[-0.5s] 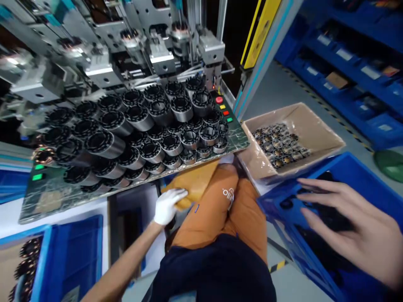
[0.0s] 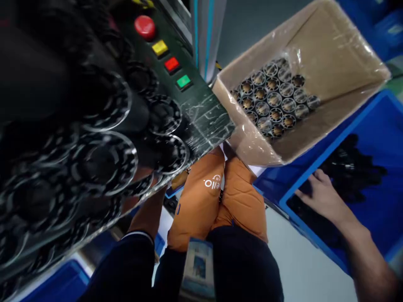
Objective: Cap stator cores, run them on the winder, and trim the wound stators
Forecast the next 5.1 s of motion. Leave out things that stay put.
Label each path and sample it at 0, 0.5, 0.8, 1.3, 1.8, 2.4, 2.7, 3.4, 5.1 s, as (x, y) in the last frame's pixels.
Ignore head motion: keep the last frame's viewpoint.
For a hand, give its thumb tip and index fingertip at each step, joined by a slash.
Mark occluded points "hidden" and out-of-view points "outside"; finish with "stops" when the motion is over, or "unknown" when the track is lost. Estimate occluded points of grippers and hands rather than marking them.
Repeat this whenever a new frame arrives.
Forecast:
pair of steel stator cores: hidden hidden hidden (257, 140) (272, 132) (276, 224) (228, 293) (226, 295) outside
handful of black plastic end caps: hidden hidden hidden hidden hidden (287, 188) (289, 190) hidden outside
right hand: (292, 185)/(293, 176) (267, 187)/(273, 170) (264, 185)/(268, 172) (267, 176)/(265, 170) (270, 181)/(265, 174) (283, 187)/(277, 181) (284, 193)/(280, 188) unknown

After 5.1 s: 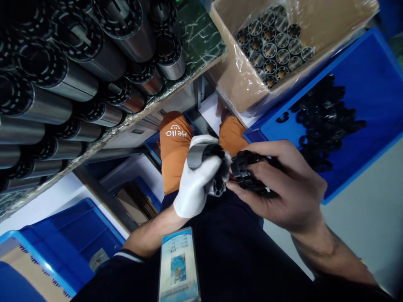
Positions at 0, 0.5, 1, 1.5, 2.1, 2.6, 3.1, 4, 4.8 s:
pair of steel stator cores: (208, 168) (195, 156) (196, 156) (198, 160) (201, 156) (215, 171) (214, 177) (212, 181) (210, 180)
handful of black plastic end caps: (252, 172) (232, 176) (233, 176) (233, 181) (251, 176) (254, 163) (281, 173) (246, 182) (244, 181)
left hand: (217, 153)/(213, 143) (155, 126)/(197, 125) (159, 125)/(199, 127) (170, 126)/(207, 133) (194, 141)/(185, 126) (202, 150)/(222, 157) (215, 164)/(218, 151) (196, 158)/(224, 157) (207, 170)/(223, 157)
right hand: (226, 184)/(238, 179) (211, 188)/(214, 154) (209, 189)/(214, 160) (211, 188)/(212, 167) (220, 193)/(220, 164) (229, 160)/(230, 146) (208, 179)/(209, 155) (226, 189)/(229, 169) (214, 189)/(222, 164)

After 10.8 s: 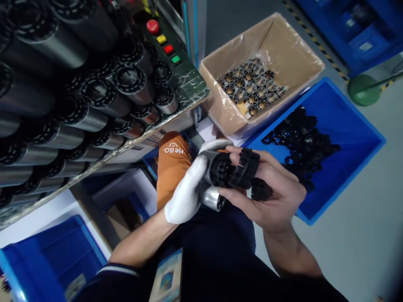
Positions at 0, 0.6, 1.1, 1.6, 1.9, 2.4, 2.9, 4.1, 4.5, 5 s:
pair of steel stator cores: (212, 180) (185, 181) (182, 180) (183, 179) (179, 175) (180, 175) (185, 177) hidden (210, 187) (217, 187)
handful of black plastic end caps: (246, 174) (221, 175) (226, 177) (215, 193) (208, 194) (209, 196) (209, 196) hidden hidden hidden
two black plastic end caps: hidden hidden hidden hidden hidden hidden hidden hidden (277, 168) (255, 192)
left hand: (200, 150)/(228, 143) (183, 164)/(206, 151) (189, 172)/(195, 156) (181, 156)/(190, 151) (164, 145)/(182, 148) (158, 141)/(189, 149) (174, 144)/(195, 151) unknown
right hand: (215, 188)/(228, 162) (194, 190)/(208, 169) (211, 191)/(215, 182) (201, 201)/(202, 175) (193, 210)/(207, 192) (195, 204)/(194, 184) (193, 208)/(193, 189) (259, 163)/(253, 160) (266, 168)/(268, 162) (238, 199)/(251, 171)

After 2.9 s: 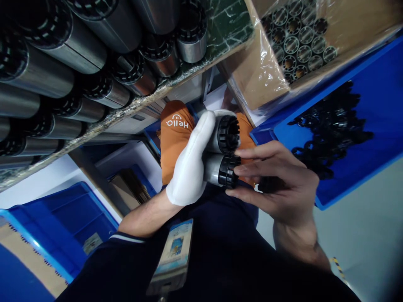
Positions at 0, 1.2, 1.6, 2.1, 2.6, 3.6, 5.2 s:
pair of steel stator cores: (219, 152) hidden (231, 166) (254, 167) (234, 167) (222, 151) (288, 172)
two black plastic end caps: hidden hidden (298, 152) (309, 177) (276, 178) (256, 164) hidden
right hand: (224, 189)/(235, 167) (295, 144)/(285, 140) (285, 151)/(288, 145) (279, 182)/(314, 151) (246, 182)/(277, 147) (252, 179)/(262, 173) unknown

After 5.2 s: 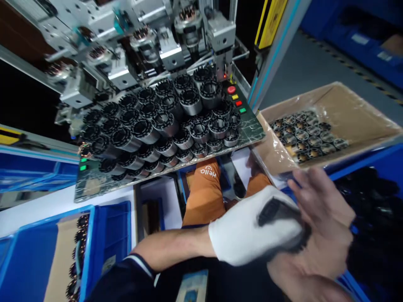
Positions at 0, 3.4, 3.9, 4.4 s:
small trimming snips: (77, 256) (77, 256) (77, 256) (63, 280)
right hand: (338, 288)/(305, 194) (200, 120)/(206, 118) unknown

